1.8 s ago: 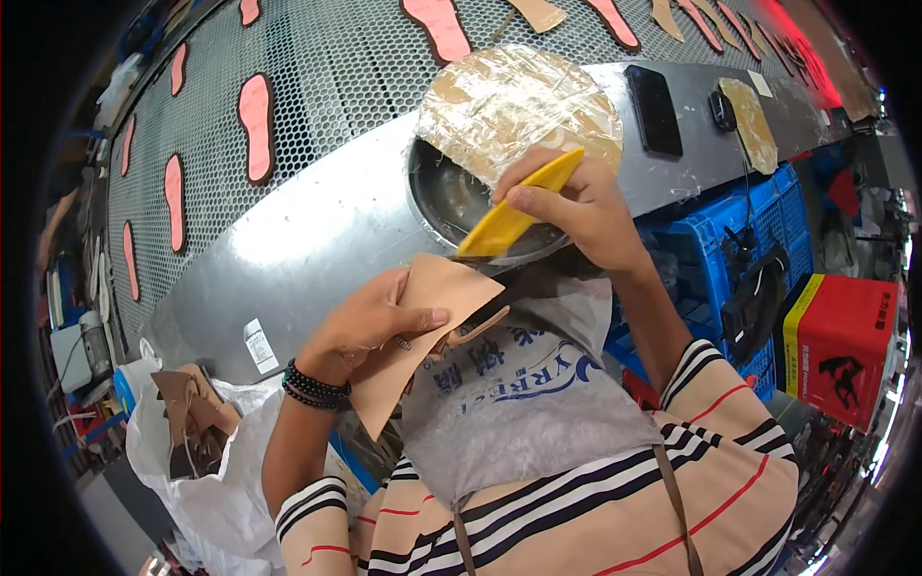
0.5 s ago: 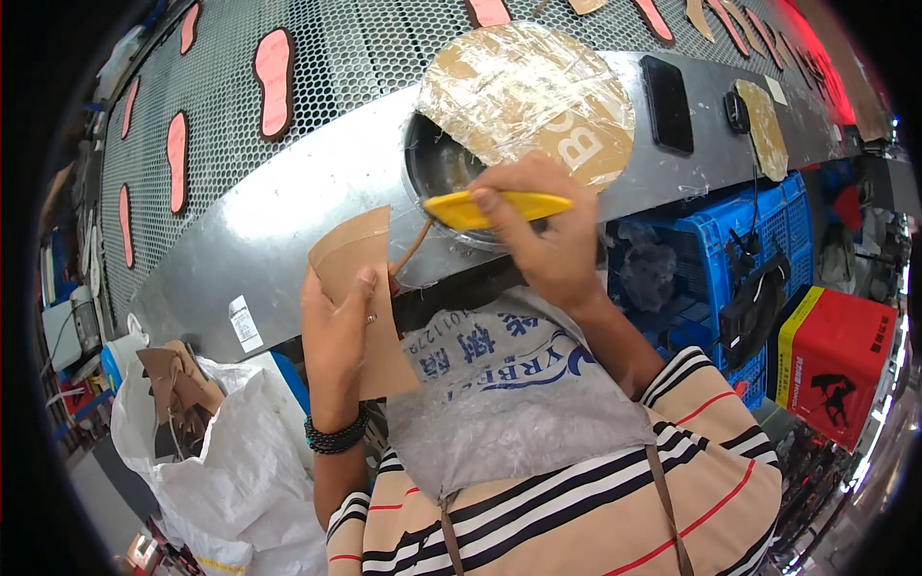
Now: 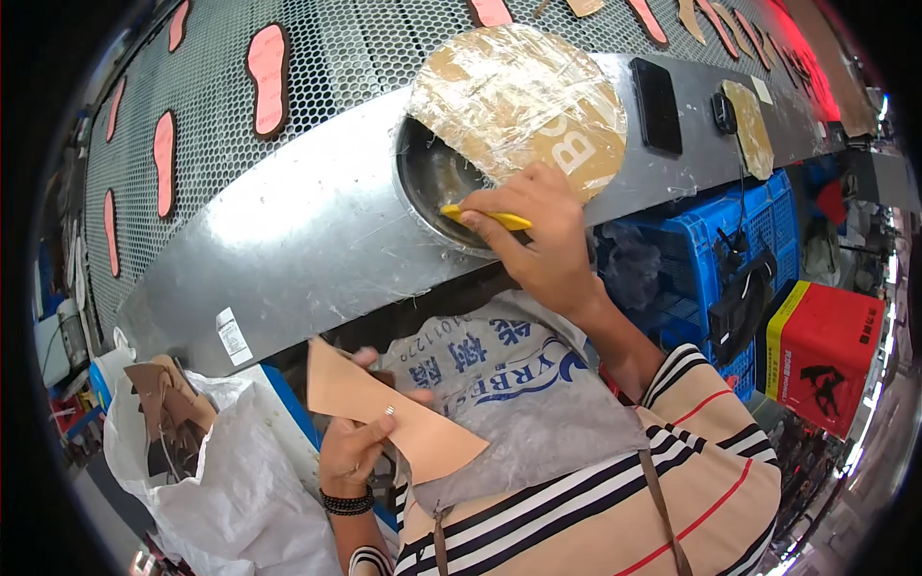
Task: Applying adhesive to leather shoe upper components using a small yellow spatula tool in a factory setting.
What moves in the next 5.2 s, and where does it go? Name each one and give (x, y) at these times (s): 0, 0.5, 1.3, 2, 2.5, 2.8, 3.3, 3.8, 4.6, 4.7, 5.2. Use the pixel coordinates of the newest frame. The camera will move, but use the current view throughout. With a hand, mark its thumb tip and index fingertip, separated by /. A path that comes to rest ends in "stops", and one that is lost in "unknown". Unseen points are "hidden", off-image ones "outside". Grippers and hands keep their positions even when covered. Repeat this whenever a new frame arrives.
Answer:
yellow glue brush: (487, 217) (518, 217) (498, 249) (477, 240) (563, 230) (647, 238) (589, 211) (558, 225) (471, 239) (470, 240) (436, 234)
tan leather shoe upper: (389, 412) (323, 283) (290, 248) (326, 214) (261, 114) outside (453, 0) stops
tan leather shoe upper: hidden hidden hidden hidden hidden hidden hidden (158, 367) (355, 365) (364, 364) (383, 394)
left hand: (394, 420)/(376, 357) (326, 279)/(285, 244) (341, 252)/(249, 232) (373, 211)/(341, 189) (259, 148)/(244, 88) outside (153, 341)/(140, 362) (137, 373)/(130, 373) (366, 342)/(385, 319) (380, 344)/(393, 319) (406, 375)/(407, 298)
right hand: (474, 219)/(477, 211) (494, 211)/(500, 199) (486, 240)/(482, 223) (457, 234)/(465, 225) (535, 221)/(556, 231) (638, 224)/(642, 239) (635, 212)/(612, 190) (598, 218)/(574, 196) (459, 244)/(459, 227) (460, 248)/(459, 228) (423, 247)/(413, 234)

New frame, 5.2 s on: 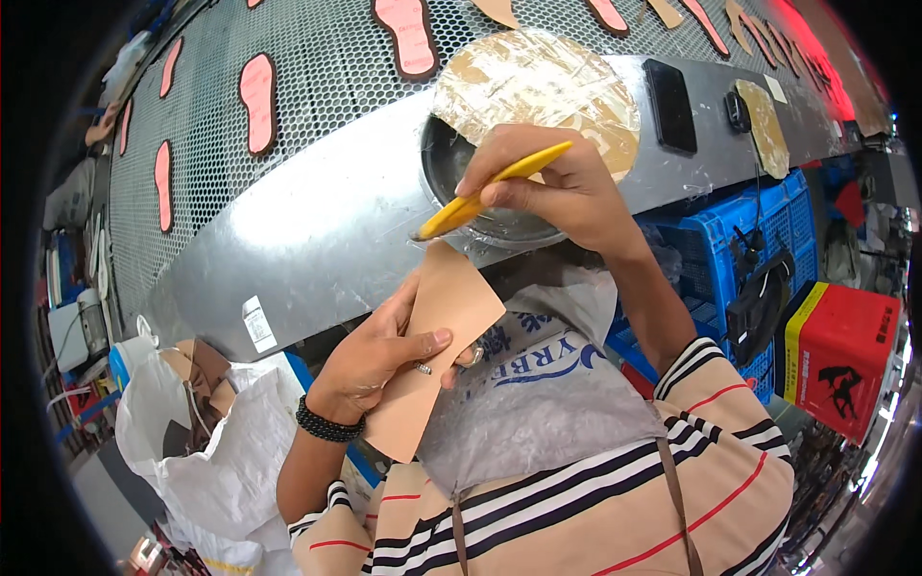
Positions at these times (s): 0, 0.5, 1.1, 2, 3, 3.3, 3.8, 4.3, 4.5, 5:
yellow glue brush: (490, 193) (515, 247) (505, 236) (499, 216) (488, 296) (529, 278) (477, 220) (472, 221) (566, 220) (610, 220)
tan leather shoe upper: (428, 357) (411, 349) (401, 296) (350, 372) (338, 310) (300, 288) (272, 248) (292, 246) (273, 140) outside
left hand: (454, 334)/(451, 269) (432, 320)/(408, 243) (394, 268)/(353, 213) (373, 391)/(363, 333) (362, 290)/(346, 267) (303, 263)/(302, 240) (271, 219)/(283, 210) (295, 234)/(307, 216) (265, 131)/(277, 115) (284, 7)/(282, 14)
right hand: (479, 204)/(469, 193) (509, 278)/(498, 260) (497, 231)/(491, 222) (487, 221)/(484, 210) (485, 324)/(473, 308) (511, 280)/(505, 267) (470, 215)/(469, 205) (474, 210)/(469, 199) (563, 203)/(559, 197) (611, 203)/(606, 191)

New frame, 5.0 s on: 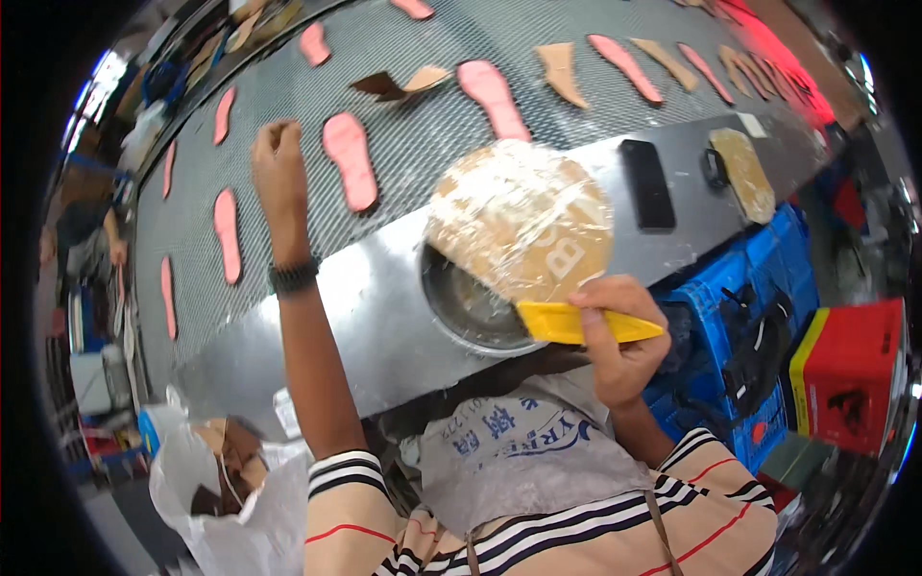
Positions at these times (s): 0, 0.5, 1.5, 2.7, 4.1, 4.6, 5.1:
yellow glue brush: (588, 324) (540, 333) (502, 316) (471, 344) (487, 335) (494, 341) (457, 414)
tan leather shoe upper: hidden hidden (309, 426) (435, 456) (400, 421) (339, 430) (342, 420)
left hand: (296, 126)/(295, 130) (315, 355)/(287, 342) (294, 402)/(294, 376) (450, 428)/(437, 371) (397, 417)/(389, 376) (370, 423)/(351, 392) (369, 408)/(351, 384)
right hand: (588, 308)/(582, 301) (549, 311)/(537, 304) (493, 318)/(489, 300) (460, 371)/(460, 350) (475, 335)/(475, 326) (487, 331)/(482, 325) (454, 444)/(443, 416)

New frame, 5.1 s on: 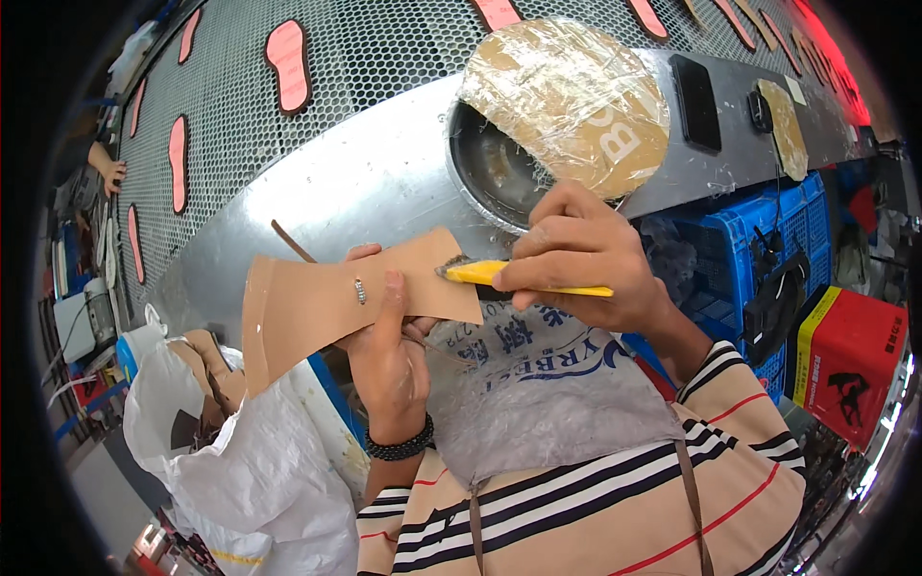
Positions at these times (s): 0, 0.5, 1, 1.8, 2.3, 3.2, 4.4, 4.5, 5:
yellow glue brush: (521, 278) (570, 206) (559, 206) (630, 199) (643, 189) (591, 191) (538, 200) (531, 206) (555, 201)
tan leather shoe upper: (359, 292) (329, 241) (351, 229) (363, 9) outside stops
tan leather shoe upper: hidden hidden hidden hidden hidden (214, 283) (278, 310) (272, 315) (384, 321)
left hand: (396, 275)/(374, 249) (331, 211)/(313, 191) (364, 187)/(322, 181) (373, 7)/(374, 5) outside (219, 271)/(203, 244) (292, 304)/(274, 283) (282, 310)/(278, 292) (394, 282)/(408, 281)
right hand: (513, 318)/(504, 280) (553, 219)/(552, 203) (552, 189)/(554, 181) (629, 185)/(629, 178) (653, 176)/(648, 169) (585, 181)/(582, 169) (525, 204)/(525, 186) (522, 207)/(523, 190) (545, 197)/(542, 187)

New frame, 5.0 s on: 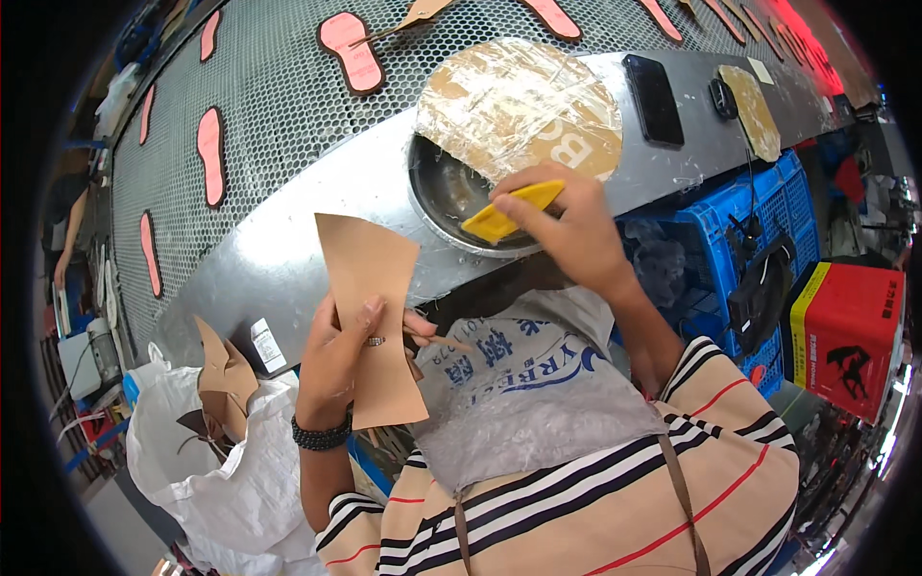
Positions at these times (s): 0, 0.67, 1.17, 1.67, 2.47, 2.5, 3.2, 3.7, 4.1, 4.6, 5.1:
yellow glue brush: (513, 210) (481, 210) (503, 275) (473, 232) (443, 252) (442, 253) (402, 304) (422, 271) (405, 272) (470, 267) (471, 243)
tan leather shoe upper: (375, 328) (414, 369) (375, 361) (343, 328) (355, 412) (347, 408) (293, 353) (240, 349) (259, 339) (176, 151) (243, 107)
tan leather shoe upper: (225, 370) (225, 370) (225, 370) (225, 370) (225, 370) (225, 370) (225, 370) (225, 370) (225, 370) (225, 370) (191, 369)
left hand: (379, 293)/(393, 293) (435, 342)/(444, 305) (384, 327)/(403, 306) (342, 280)/(329, 258) (381, 431)/(392, 386) (375, 431)/(386, 390) (341, 334)/(338, 313) (289, 291)/(285, 271) (297, 283)/(303, 268) (235, 115)/(255, 99) (199, 385)/(175, 363)
right hand: (503, 209)/(501, 199) (475, 243)/(459, 219) (499, 310)/(484, 280) (458, 226)/(460, 216) (436, 253)/(433, 239) (435, 254)/(433, 238) (392, 332)/(380, 307) (405, 283)/(401, 263) (396, 262)/(396, 248) (466, 252)/(464, 241) (468, 227)/(462, 221)

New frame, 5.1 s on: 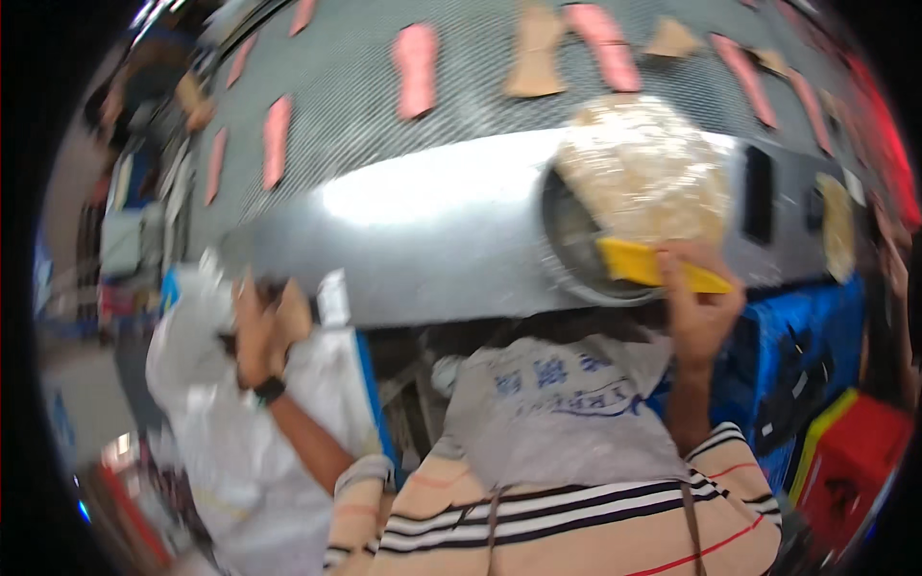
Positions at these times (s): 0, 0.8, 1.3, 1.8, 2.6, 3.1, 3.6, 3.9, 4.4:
yellow glue brush: (663, 268) (645, 267) (591, 273) (620, 268) (612, 266) (595, 266) (577, 278) (610, 287) (566, 354)
tan leather shoe upper: (251, 289) (191, 253) (420, 337) (463, 382) (450, 335) (462, 320) (419, 381) (412, 324) (405, 305)
left hand: (267, 303)/(250, 270) (221, 257)/(199, 245) (453, 327)/(450, 298) (502, 355)/(515, 330) (460, 290)/(441, 261) (467, 283)/(458, 255) (439, 402)/(424, 334) (420, 333)/(426, 314) (415, 314)/(419, 291)
right hand: (665, 256)/(662, 249) (646, 261)/(644, 247) (581, 277)/(583, 259) (618, 262)/(609, 252) (598, 267)/(601, 254) (587, 254)/(591, 245) (565, 279)/(571, 266) (604, 280)/(599, 266) (545, 383)/(551, 351)

